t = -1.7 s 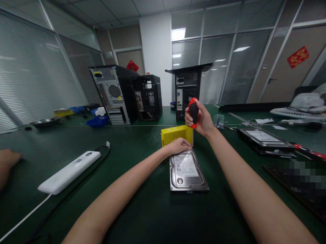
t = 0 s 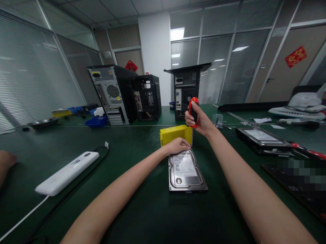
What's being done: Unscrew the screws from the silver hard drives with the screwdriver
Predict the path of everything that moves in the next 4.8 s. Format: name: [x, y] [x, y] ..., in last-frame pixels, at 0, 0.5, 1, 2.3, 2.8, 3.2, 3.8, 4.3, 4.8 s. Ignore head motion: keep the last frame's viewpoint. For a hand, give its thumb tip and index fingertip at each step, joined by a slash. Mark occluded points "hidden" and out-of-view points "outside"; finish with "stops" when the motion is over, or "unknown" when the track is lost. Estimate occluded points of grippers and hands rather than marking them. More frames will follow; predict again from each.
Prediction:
right hand: [193, 103]/[189, 111] [191, 102]/[189, 110] [193, 102]/[192, 109] [193, 102]/[188, 107] [190, 106]/[188, 107] [191, 98]/[180, 104] [187, 104]/[190, 107] [186, 105]/[185, 105] [188, 103]/[186, 103]

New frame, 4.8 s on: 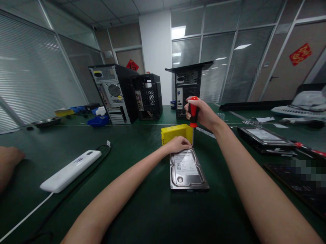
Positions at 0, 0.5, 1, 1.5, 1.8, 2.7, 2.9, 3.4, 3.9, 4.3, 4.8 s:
left hand: [191, 147]/[192, 149] [176, 140]/[174, 124] [167, 135]/[167, 126] [174, 147]/[174, 142] [176, 143]/[177, 142] [172, 145]/[175, 142] [171, 146]/[175, 143] [171, 148]/[175, 145] stops

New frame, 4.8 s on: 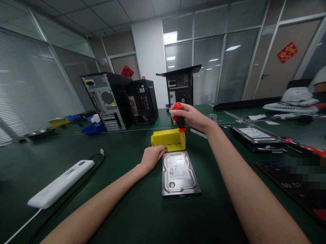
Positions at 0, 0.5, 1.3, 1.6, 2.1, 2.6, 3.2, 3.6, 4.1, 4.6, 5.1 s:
red and black screwdriver: [181, 125] [191, 120] [195, 120] [195, 121] [196, 122] [194, 122] [194, 122] [194, 122] [193, 124] [193, 130] [193, 130]
left hand: [166, 151]/[167, 150] [177, 154]/[176, 154] [191, 165]/[192, 166] [190, 167]/[192, 167] [188, 167]/[193, 166] [190, 169]/[192, 170] [190, 168]/[191, 168] [185, 165]/[187, 165] [183, 169]/[187, 169] [183, 167]/[186, 166] [184, 169]/[190, 169]
right hand: [172, 113]/[171, 112] [187, 98]/[188, 99] [190, 95]/[190, 100] [190, 96]/[190, 101] [187, 98]/[189, 102] [186, 99]/[188, 103] [187, 100]/[186, 100] [186, 100]/[186, 101] [184, 101]/[182, 102] [180, 101]/[183, 109] [178, 100]/[182, 111]

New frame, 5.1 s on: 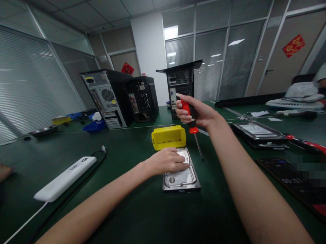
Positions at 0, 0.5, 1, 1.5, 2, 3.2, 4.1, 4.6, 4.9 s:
left hand: [184, 165]/[190, 164] [181, 163]/[186, 162] [180, 163]/[183, 162] [179, 167]/[184, 166] [182, 169]/[186, 167] [193, 163]/[194, 163] [193, 164]/[194, 166] [189, 166]/[194, 163] [189, 167]/[193, 163]
right hand: [178, 95]/[182, 107] [177, 97]/[181, 107] [177, 98]/[181, 108] [177, 97]/[180, 108] [176, 98]/[179, 108] [178, 96]/[181, 105] [174, 98]/[178, 107] [173, 98]/[177, 107] [172, 100]/[176, 108]

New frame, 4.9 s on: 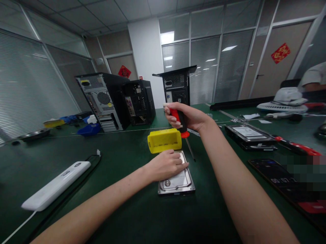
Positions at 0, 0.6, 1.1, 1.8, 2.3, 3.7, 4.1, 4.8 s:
red and black screwdriver: [183, 131] [183, 132] [184, 134] [182, 134] [179, 136] [210, 159] [212, 167] [217, 183]
silver hard drive with white label: [175, 174] [175, 174] [175, 174] [175, 174] [175, 174] [175, 174] [174, 172] [162, 180]
left hand: [184, 169]/[188, 166] [183, 169]/[189, 166] [182, 168]/[188, 166] [182, 169]/[186, 167] [182, 170]/[186, 167] [173, 156]/[176, 145] [154, 151]/[158, 147] [149, 156]/[156, 153]
right hand: [166, 106]/[170, 113] [170, 108]/[175, 113] [175, 107]/[182, 113] [173, 106]/[182, 112] [171, 109]/[179, 115] [184, 140]/[187, 143] [191, 163]/[188, 160] [179, 191]/[175, 173]

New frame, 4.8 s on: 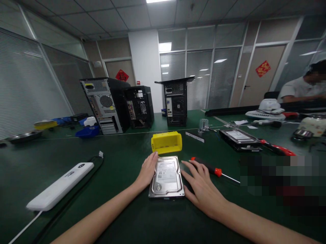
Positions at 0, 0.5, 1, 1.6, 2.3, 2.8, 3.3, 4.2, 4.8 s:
left hand: [155, 156]/[159, 153] [155, 163]/[155, 154] [157, 157]/[157, 152] [156, 159]/[158, 153] [154, 157]/[158, 154] [154, 157]/[158, 155] [155, 157]/[160, 155] [158, 163]/[161, 156] [178, 203]/[176, 160]
right hand: [184, 185]/[179, 170] [191, 169]/[188, 169] [183, 168]/[178, 167] [180, 174]/[175, 173] [181, 172]/[176, 172] [182, 173]/[176, 172] [182, 173]/[174, 173] [182, 173]/[175, 174] [183, 177]/[175, 173]

